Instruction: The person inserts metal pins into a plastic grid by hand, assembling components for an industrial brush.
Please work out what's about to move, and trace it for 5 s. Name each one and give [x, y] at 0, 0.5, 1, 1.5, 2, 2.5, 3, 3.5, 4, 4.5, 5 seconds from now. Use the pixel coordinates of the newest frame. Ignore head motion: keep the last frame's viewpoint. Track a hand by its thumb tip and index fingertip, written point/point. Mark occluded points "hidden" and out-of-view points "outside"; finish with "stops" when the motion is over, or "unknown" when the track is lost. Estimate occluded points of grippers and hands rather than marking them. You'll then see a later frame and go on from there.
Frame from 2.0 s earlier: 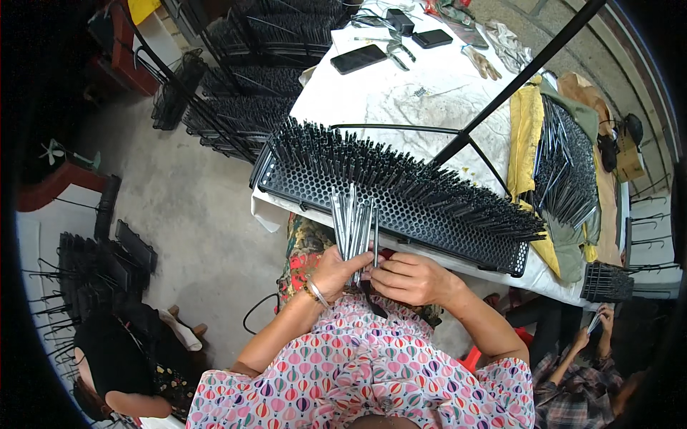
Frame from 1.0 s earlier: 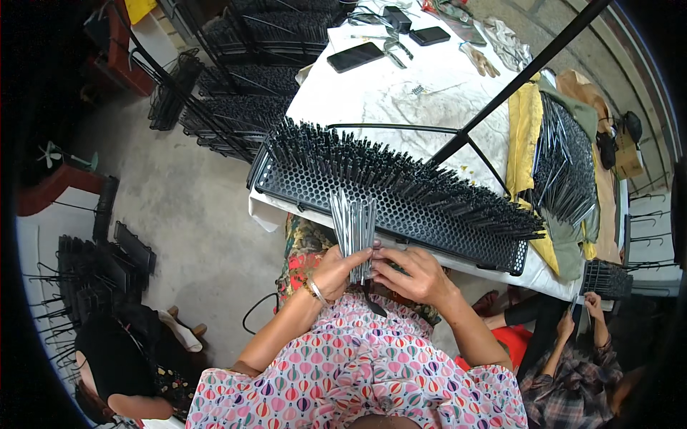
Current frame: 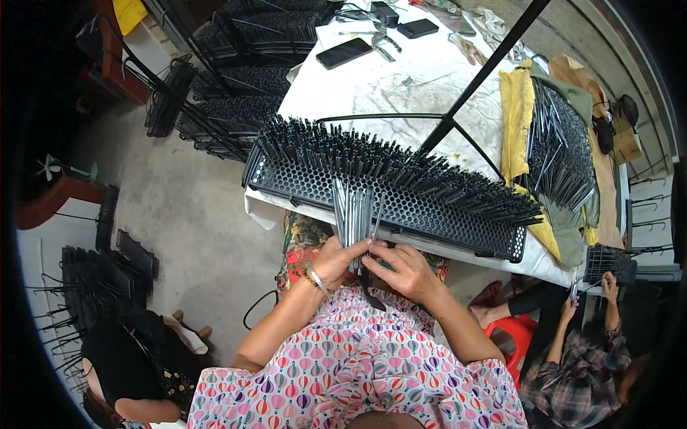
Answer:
bundle of metal pins: [352, 219] [349, 220] [348, 221] [351, 221] [350, 222] [352, 221] [358, 230] [359, 225] [360, 225] [363, 225] [366, 228]
few metal pins: [378, 220] [379, 216] [383, 171] [379, 168] hidden hidden hidden hidden hidden hidden hidden
few metal pins: hidden hidden hidden hidden hidden hidden [389, 227] [395, 174] hidden hidden hidden
right hand: [383, 269]/[371, 258] [388, 256]/[380, 247] [396, 165]/[400, 154] [392, 161]/[395, 149] [372, 173]/[367, 157] [399, 186]/[402, 175] [402, 206]/[399, 206] [410, 168]/[414, 159] [391, 178]/[391, 166] [412, 216]/[414, 209] [391, 230]/[392, 229]

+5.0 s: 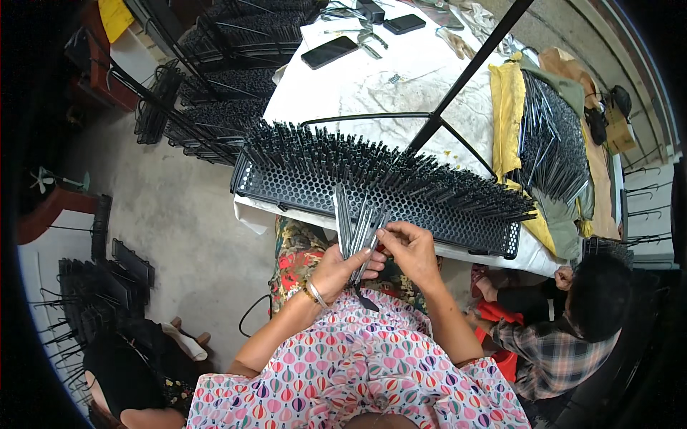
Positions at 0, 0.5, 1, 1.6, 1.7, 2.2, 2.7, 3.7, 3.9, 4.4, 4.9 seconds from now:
few metal pins: hidden hidden [379, 253] [396, 180] [394, 180] hidden hidden hidden hidden hidden hidden
right hand: [381, 232]/[382, 231] [383, 277]/[370, 265] [387, 278]/[376, 269] [413, 180]/[416, 173] [412, 178]/[415, 170] [389, 183]/[393, 169] [382, 274]/[369, 264] [395, 182]/[403, 169] [403, 187]/[406, 175] [386, 264]/[381, 243] [423, 216]/[427, 204]

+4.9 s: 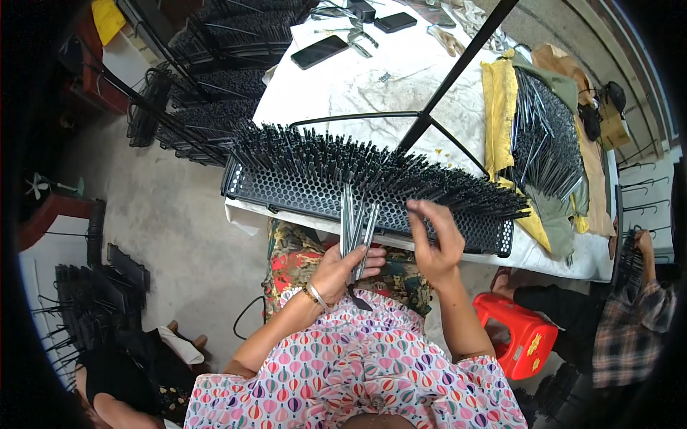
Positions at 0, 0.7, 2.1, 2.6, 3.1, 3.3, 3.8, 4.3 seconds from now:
few metal pins: hidden hidden [399, 226] [396, 187] hidden hidden hidden hidden
right hand: [414, 216]/[419, 205] [403, 181]/[409, 164] [416, 209]/[417, 204] [412, 183]/[417, 174] [401, 186]/[407, 176] [404, 183]/[411, 175] [396, 183]/[405, 178] [391, 184]/[401, 177]

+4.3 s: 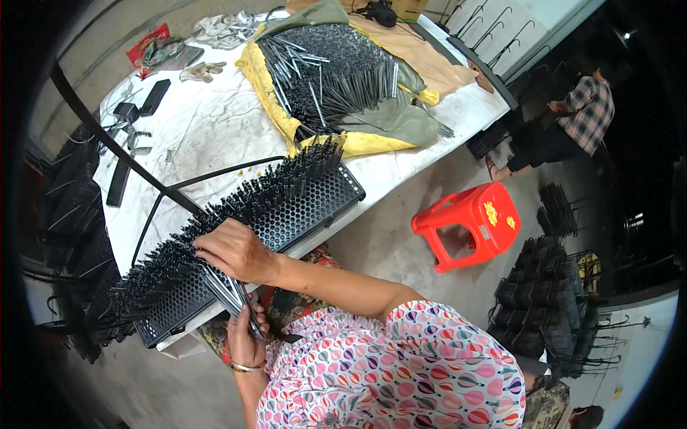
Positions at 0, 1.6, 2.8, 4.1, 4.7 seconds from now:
left hand: [243, 305]/[249, 297] [253, 297]/[261, 289] stops
right hand: [201, 254]/[200, 244] [264, 276]/[260, 267] [232, 222]/[227, 212] [226, 239]/[216, 232] [254, 273]/[254, 265]

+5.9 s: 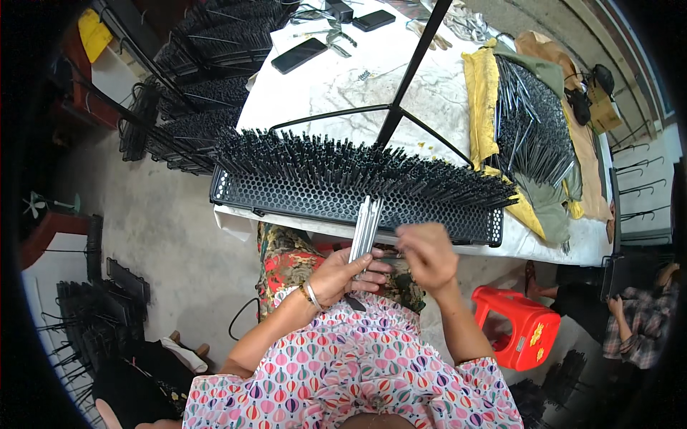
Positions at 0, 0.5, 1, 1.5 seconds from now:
few metal pins: [389, 254] [407, 184] hidden hidden
right hand: [408, 240]/[404, 235] [420, 182]/[426, 169] [413, 192]/[417, 180] [378, 271]/[366, 258]

